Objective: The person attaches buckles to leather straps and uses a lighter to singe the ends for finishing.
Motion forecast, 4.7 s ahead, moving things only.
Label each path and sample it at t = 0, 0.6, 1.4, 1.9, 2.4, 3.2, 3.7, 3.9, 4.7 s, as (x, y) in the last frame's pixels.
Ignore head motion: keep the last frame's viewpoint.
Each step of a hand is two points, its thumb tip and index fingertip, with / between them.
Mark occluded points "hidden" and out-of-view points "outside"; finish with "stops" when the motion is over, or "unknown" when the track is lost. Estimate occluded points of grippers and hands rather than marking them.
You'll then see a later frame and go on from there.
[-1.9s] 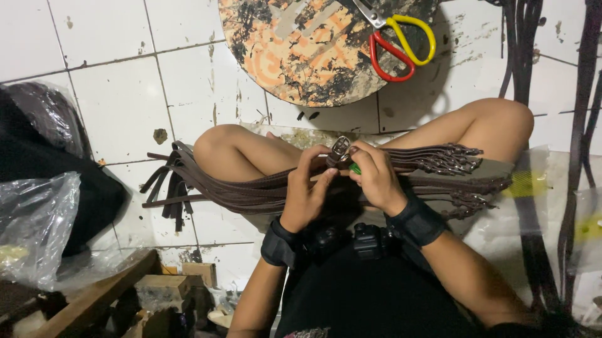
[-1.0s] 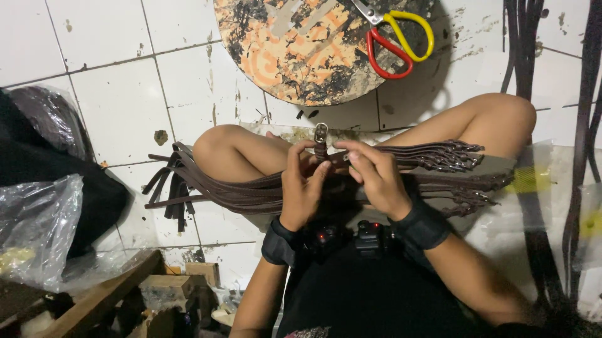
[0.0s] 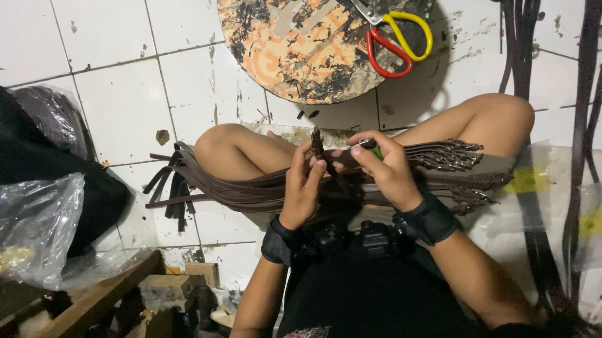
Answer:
brown leather strap with metal buckle: (319, 150) (309, 147) (306, 154) (320, 164) (326, 165) (323, 176) (330, 180) stops
green lighter: (373, 149) (356, 166) (358, 173) (356, 168) (361, 167) (355, 169) stops
left hand: (322, 162)/(319, 140) (317, 161)/(318, 143) (310, 162)/(313, 147) (323, 168)/(324, 157) (329, 172)/(328, 157) (325, 172)/(324, 160) (330, 177)/(326, 164) stops
right hand: (359, 147)/(351, 144) (337, 174)/(341, 167) (338, 180)/(345, 172) (335, 169)/(336, 159) (343, 168)/(346, 159) (353, 164)/(357, 168) (356, 156)/(352, 173) (353, 156)/(349, 173) (354, 153)/(349, 168)

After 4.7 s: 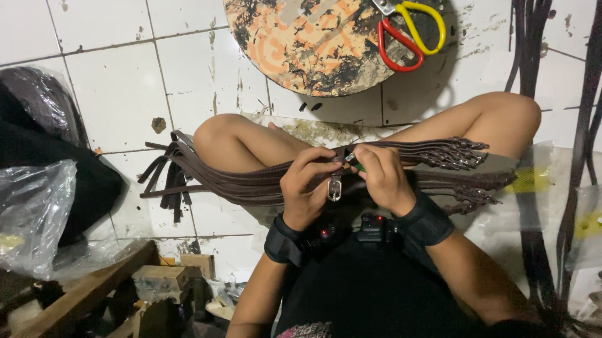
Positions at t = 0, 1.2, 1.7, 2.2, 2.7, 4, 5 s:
green lighter: (357, 164) hidden hidden (375, 159) (377, 163) (364, 167) (362, 165)
right hand: (360, 148)/(354, 163) (354, 152)/(359, 166) (360, 149)/(357, 158) (352, 163)/(352, 162) (353, 163)/(350, 160) (361, 151)/(360, 173) (365, 148)/(359, 169)

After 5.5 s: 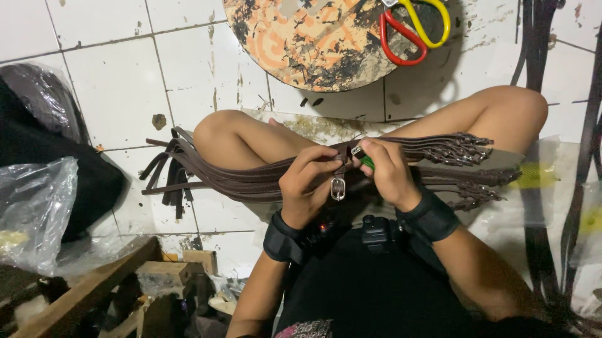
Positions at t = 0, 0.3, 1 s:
green lighter: (365, 160) (377, 154) (369, 156)
right hand: (367, 142)/(359, 164) (361, 153)/(358, 160) (350, 158)/(352, 160)

